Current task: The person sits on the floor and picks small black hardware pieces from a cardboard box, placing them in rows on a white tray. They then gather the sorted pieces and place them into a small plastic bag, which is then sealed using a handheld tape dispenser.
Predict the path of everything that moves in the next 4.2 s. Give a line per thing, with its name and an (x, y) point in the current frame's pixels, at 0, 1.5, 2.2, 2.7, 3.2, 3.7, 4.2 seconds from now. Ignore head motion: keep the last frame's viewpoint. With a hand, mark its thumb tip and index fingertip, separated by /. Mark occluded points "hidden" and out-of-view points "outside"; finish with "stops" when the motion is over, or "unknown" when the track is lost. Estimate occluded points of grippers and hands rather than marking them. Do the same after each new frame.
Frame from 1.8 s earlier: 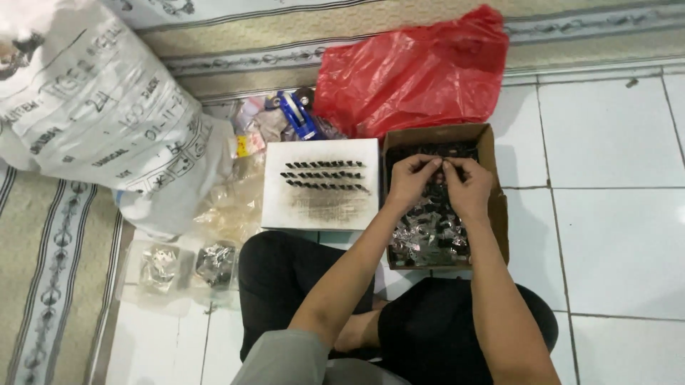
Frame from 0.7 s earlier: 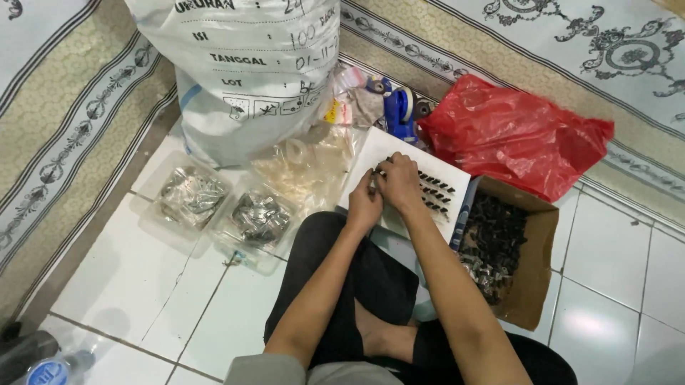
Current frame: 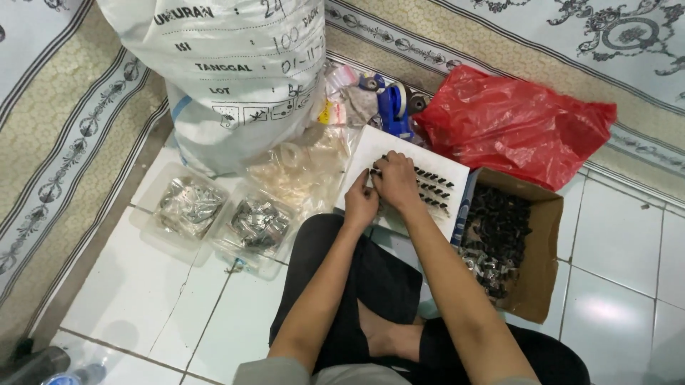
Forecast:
small clear plastic bag: hidden hidden (295, 163) (401, 266) (437, 324) (435, 335) (441, 331)
left hand: (372, 191)/(367, 172) (323, 156)/(316, 147) (301, 182)/(285, 161) (377, 256)/(385, 251) (419, 331)/(422, 316) (435, 362)/(440, 351) (419, 353)/(417, 356)
right hand: (376, 176)/(377, 169) (501, 242)/(503, 238) (473, 243)/(477, 238) (423, 272)/(415, 274) (451, 310)/(448, 314) (443, 307)/(440, 310) (452, 304)/(453, 311)

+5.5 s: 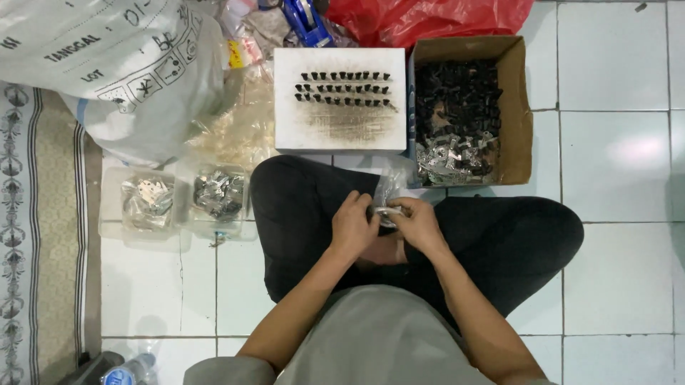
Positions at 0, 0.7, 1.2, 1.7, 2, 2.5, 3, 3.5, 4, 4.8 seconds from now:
small clear plastic bag: (390, 201) (395, 205) (367, 196) (391, 187) (384, 196) (374, 194) (382, 197) (380, 196) (385, 175) (377, 186)
left hand: (375, 215)/(371, 209) (380, 218)/(379, 213) (365, 197)/(366, 200) (375, 194)/(373, 190) (378, 219)/(375, 206) (377, 204)/(376, 199) (385, 209)/(381, 197) (373, 198)/(370, 191) (370, 185)/(375, 179) (366, 184)/(371, 179)
right hand: (390, 213)/(386, 203) (406, 196)/(411, 194) (390, 210)/(390, 189) (383, 215)/(392, 184) (402, 203)/(411, 180) (398, 212)/(402, 205) (394, 194)/(392, 174) (392, 210)/(400, 172) (386, 192)/(391, 156) (388, 109)/(384, 90)

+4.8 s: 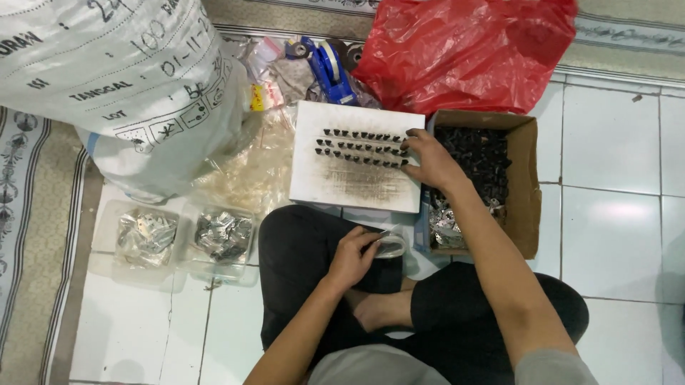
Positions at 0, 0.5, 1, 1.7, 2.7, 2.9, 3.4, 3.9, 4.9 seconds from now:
small clear plastic bag: (390, 245) (389, 232) (385, 231) (391, 237) (391, 237) (391, 236) (389, 230) (387, 231) (393, 236)
left hand: (378, 242)/(383, 237) (377, 231)/(378, 225) (383, 234)/(385, 229) (379, 234)/(382, 227) (379, 233)/(383, 228) (380, 233)/(382, 227) (378, 227)/(378, 222) (387, 237)/(388, 230) (383, 232)/(384, 227)
right hand: (404, 167)/(402, 149) (400, 213)/(401, 200) (390, 246)/(392, 237) (397, 183)/(406, 149) (395, 156)/(395, 136) (397, 150)/(396, 137) (401, 205)/(398, 195) (393, 235)/(392, 227) (387, 166)/(387, 132)

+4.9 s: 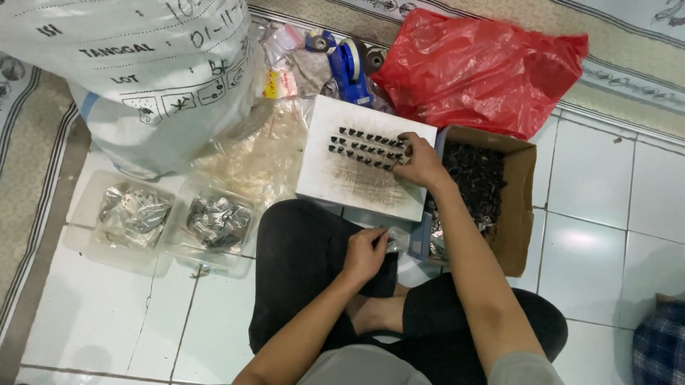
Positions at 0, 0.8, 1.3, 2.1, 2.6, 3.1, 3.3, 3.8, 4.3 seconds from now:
small clear plastic bag: (396, 240) (395, 237) (391, 230) (386, 194) stops
left hand: (387, 234)/(387, 229) (384, 231)/(385, 227) (392, 236)/(392, 228) (381, 184)/(381, 173) (371, 180)/(372, 173) stops
right hand: (397, 169)/(401, 137) (410, 207)/(408, 193) (392, 235)/(392, 225) (393, 206)/(393, 190) (397, 174)/(414, 138) (393, 158)/(390, 146) (392, 170)/(394, 150) (381, 196)/(373, 187) (392, 177)/(391, 164)

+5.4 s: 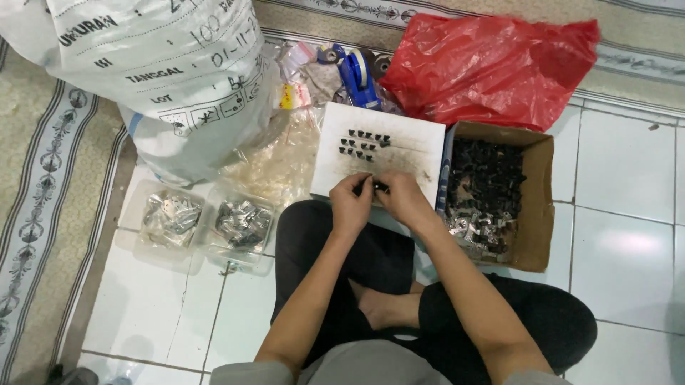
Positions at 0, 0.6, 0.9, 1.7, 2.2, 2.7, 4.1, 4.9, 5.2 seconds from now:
small clear plastic bag: (378, 190) (376, 186) (377, 186) (373, 188) (373, 185) (373, 184) (358, 180) stops
left hand: (370, 177)/(371, 174) (370, 176)/(372, 171) (362, 177)/(364, 172) (357, 179)/(359, 174) (359, 175)/(361, 172) (361, 172)/(363, 168) (346, 168)/(344, 167) (343, 180)/(341, 172) (342, 179)/(340, 172)
right hand: (376, 192)/(373, 183) (379, 187)/(374, 178) (387, 155)/(382, 124) (384, 152)/(380, 139) (386, 154)/(390, 145) (382, 176)/(380, 159) (357, 176)/(354, 164) (371, 145)/(363, 119) (363, 135)/(348, 131)

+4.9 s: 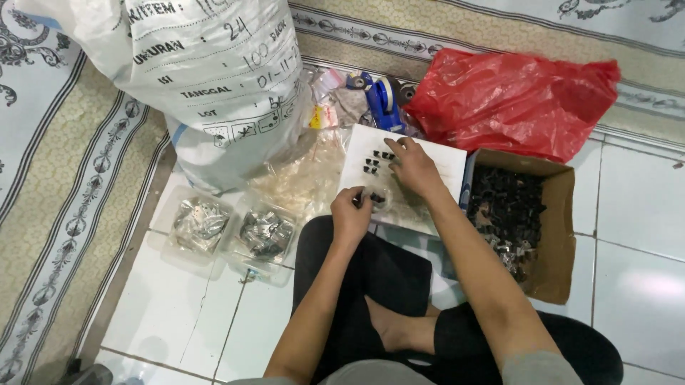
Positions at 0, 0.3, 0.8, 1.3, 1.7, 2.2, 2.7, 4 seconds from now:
small clear plastic bag: (378, 200) (376, 199) (381, 199) (380, 201) (376, 201) (400, 186) (412, 199) (429, 200)
bunch of small black hardware pieces: (376, 161) (376, 161) (376, 161) (376, 161) (376, 161) (417, 156) (415, 191) (428, 204)
left hand: (365, 197)/(363, 189) (365, 197)/(362, 189) (367, 185)/(367, 184) (370, 193)/(370, 188) (361, 193)/(362, 188) (386, 174)/(389, 171) (404, 191)/(404, 188) (431, 187)/(425, 182)
right hand: (393, 166)/(386, 141) (386, 156)/(371, 152) (386, 188)/(377, 181) (385, 193)/(382, 188) (389, 179)/(382, 168) (404, 159)/(407, 147) (415, 197)/(412, 185) (432, 195)/(439, 183)

